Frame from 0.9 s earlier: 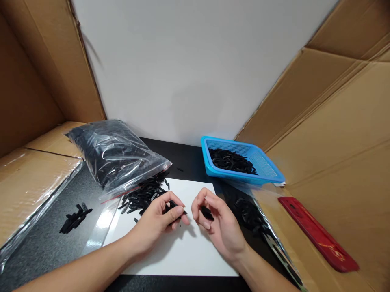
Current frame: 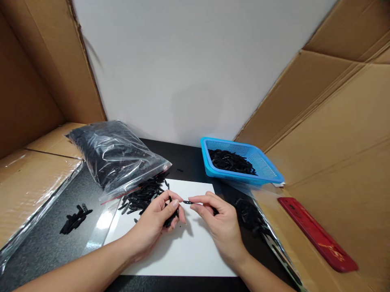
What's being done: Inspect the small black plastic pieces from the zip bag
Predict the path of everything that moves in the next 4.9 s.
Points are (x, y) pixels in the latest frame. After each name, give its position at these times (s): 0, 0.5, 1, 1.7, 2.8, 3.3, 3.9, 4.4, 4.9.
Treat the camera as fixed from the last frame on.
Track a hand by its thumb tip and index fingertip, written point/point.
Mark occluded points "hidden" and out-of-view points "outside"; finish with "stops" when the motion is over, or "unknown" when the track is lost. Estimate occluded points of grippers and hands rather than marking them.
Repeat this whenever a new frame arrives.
handful of black plastic pieces: (169, 217) (172, 228) (173, 219) (168, 210) (168, 211) (169, 213) (168, 213) (169, 210) (166, 213)
handful of black plastic pieces: (214, 211) (213, 209) (203, 216) (213, 210) hidden (214, 208) (215, 207) (206, 212) (213, 210)
small black plastic piece: hidden hidden (179, 215) (187, 204) hidden hidden hidden hidden hidden
small black plastic piece: hidden hidden hidden hidden (183, 206) (189, 200) (191, 202) hidden hidden
left hand: (183, 197)/(182, 205) (188, 205)/(188, 225) (194, 218)/(194, 227) (187, 201)/(182, 215) (186, 205)/(190, 192) (183, 210)/(189, 197) (184, 199)/(184, 206) (184, 201)/(181, 206) (175, 196)/(184, 199)
right hand: (193, 203)/(188, 201) (193, 200)/(193, 205) (183, 212)/(182, 219) (190, 204)/(186, 202) (196, 196)/(196, 205) (193, 201)/(189, 200) (195, 199)/(193, 203) (185, 208)/(183, 209) (192, 203)/(188, 204)

